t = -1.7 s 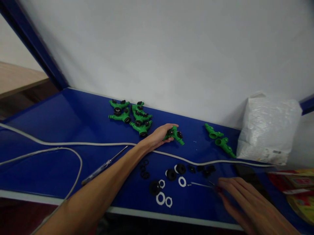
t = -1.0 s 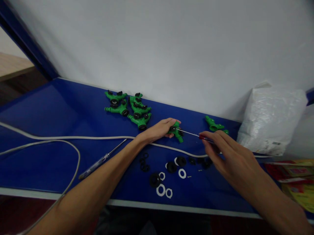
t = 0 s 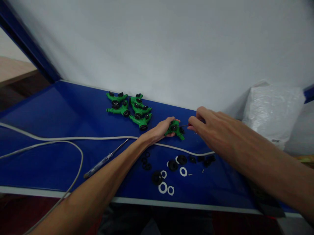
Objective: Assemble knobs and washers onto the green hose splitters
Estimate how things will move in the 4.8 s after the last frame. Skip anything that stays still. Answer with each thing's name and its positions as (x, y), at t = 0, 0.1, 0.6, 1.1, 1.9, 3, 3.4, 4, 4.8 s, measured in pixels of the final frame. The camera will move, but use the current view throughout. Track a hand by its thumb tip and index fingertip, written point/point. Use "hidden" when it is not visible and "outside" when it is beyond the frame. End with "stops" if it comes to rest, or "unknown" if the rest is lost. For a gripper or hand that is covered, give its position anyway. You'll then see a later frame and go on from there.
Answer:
right hand: (201, 128)/(188, 127) (201, 127)/(190, 128) (198, 127)/(189, 129) (197, 124)/(188, 126) (197, 126)/(184, 125) (202, 132)/(184, 127) (196, 131)/(190, 129) (198, 130)/(185, 127) (190, 126)/(195, 129)

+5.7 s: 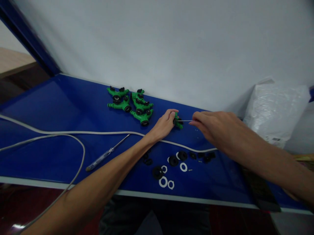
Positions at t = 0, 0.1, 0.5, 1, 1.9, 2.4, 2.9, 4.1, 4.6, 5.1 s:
red-handled screwdriver: (193, 121) (192, 122) (196, 124) (192, 122) (195, 123) (191, 122) (191, 121) (189, 121) (199, 134) (211, 172)
right hand: (194, 122)/(197, 127) (192, 123)/(197, 129) (202, 130)/(190, 124) (204, 126)/(192, 125) (197, 126)/(190, 124) (199, 125)/(191, 126) (200, 125)/(190, 126) (197, 129)/(187, 129) (199, 133)/(199, 141) (216, 179)/(211, 171)

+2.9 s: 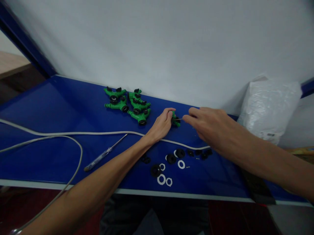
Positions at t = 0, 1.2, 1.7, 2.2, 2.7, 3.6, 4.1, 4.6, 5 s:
green hose splitter with black knobs: (175, 119) (173, 118) (173, 116) (177, 116) (176, 116) (179, 125) (191, 124) (184, 128) (185, 125)
red-handled screwdriver: (186, 119) (185, 119) (195, 132) (209, 168) (206, 166) (203, 160) stops
black rubber O-ring: hidden hidden hidden hidden hidden hidden hidden (148, 157) (173, 123)
left hand: (171, 112)/(175, 111) (170, 110)/(174, 109) (175, 111)/(177, 108) (176, 107)/(177, 107) (183, 115)/(180, 109) (185, 111)/(180, 116) (181, 120)/(178, 124) (147, 156)/(150, 155) (174, 124)/(167, 125)
right hand: (196, 123)/(186, 124) (193, 127)/(184, 127) (195, 130)/(195, 139) (213, 175)/(208, 168) (215, 177)/(204, 169) (173, 128)/(181, 121) (185, 119)/(184, 119) (187, 117)/(178, 117) (188, 115)/(179, 115)

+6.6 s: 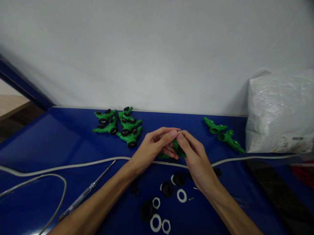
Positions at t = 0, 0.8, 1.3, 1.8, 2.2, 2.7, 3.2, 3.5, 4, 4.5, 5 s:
green hose splitter with black knobs: (176, 148) (178, 150) (180, 153) (179, 153) (178, 153) (176, 153) (180, 142) (174, 139) (175, 141) (174, 144) (168, 148)
black rubber O-ring: (178, 132) (177, 136) (180, 141) (179, 142) (177, 142) (176, 142) hidden hidden hidden hidden hidden
left hand: (179, 132)/(182, 132) (177, 133)/(183, 134) (181, 137)/(185, 141) (179, 140)/(183, 141) (176, 140)/(182, 137) (177, 134)/(183, 136) (172, 134)/(172, 132) (168, 131)/(169, 128) (147, 197)/(149, 176) (149, 209)/(148, 185) (134, 193)/(138, 192)
right hand: (177, 134)/(170, 141) (179, 136)/(170, 137) (184, 138)/(177, 149) (183, 140)/(172, 143) (183, 141)/(171, 140) (180, 140)/(173, 151) (195, 125)/(189, 126) (164, 145)/(175, 121) (164, 145)/(166, 142) (164, 148)/(164, 143) (159, 152)/(158, 149)

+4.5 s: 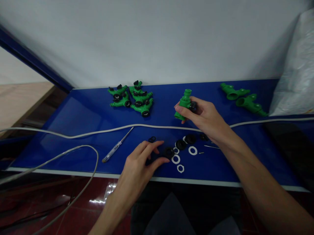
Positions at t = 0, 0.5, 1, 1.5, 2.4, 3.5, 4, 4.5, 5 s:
green hose splitter with black knobs: (185, 106) (179, 110) (181, 108) (181, 110) (184, 109) (186, 103) (186, 103) (184, 104) (183, 104)
black rubber O-ring: hidden (155, 148) (181, 93) (183, 97) (182, 98) (184, 99) (184, 99) (182, 101) (181, 101)
left hand: (164, 158)/(162, 143) (151, 147)/(154, 147) (182, 92)/(179, 94) (183, 96)/(185, 98) (180, 94)/(180, 104) (181, 93)/(191, 98) (181, 93)/(191, 98) (181, 92)/(190, 92) (181, 91)/(191, 94)
right hand: (176, 108)/(175, 108) (170, 113)/(170, 113) (173, 108)/(171, 107) (180, 100)/(171, 105) (182, 99)/(172, 104) (185, 97)/(174, 99) (186, 97)/(175, 100) (184, 98)/(178, 109) (184, 98)/(180, 111)

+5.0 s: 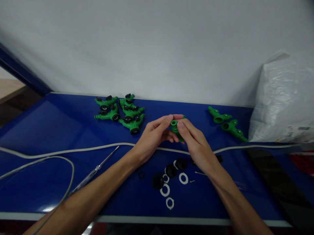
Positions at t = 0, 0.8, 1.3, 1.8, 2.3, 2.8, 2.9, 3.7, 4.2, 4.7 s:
green hose splitter with black knobs: (177, 129) (162, 128) (179, 117) (159, 117) (163, 115) (168, 119) (168, 119) (172, 123) (170, 123) (169, 122)
white flat washer: (184, 178) (184, 178) (184, 178) (184, 178) (183, 179) (187, 176) (193, 159) (174, 124) (172, 123) (169, 124)
left hand: (176, 116)/(184, 118) (162, 105)/(169, 112) (179, 122)/(181, 111) (169, 111)/(166, 106) (169, 111)/(172, 110) (161, 107)/(175, 109) (161, 109)/(176, 110) (170, 116)/(174, 117) (170, 123)/(175, 114) (169, 123)/(173, 112)
right hand: (178, 122)/(173, 134) (163, 141)/(163, 129) (170, 130)/(170, 123) (173, 140)/(173, 138) (187, 187)/(186, 176) (186, 176)/(189, 178) (189, 159)/(191, 159) (174, 118)/(178, 118) (174, 121)/(173, 117) (172, 123)/(172, 114)

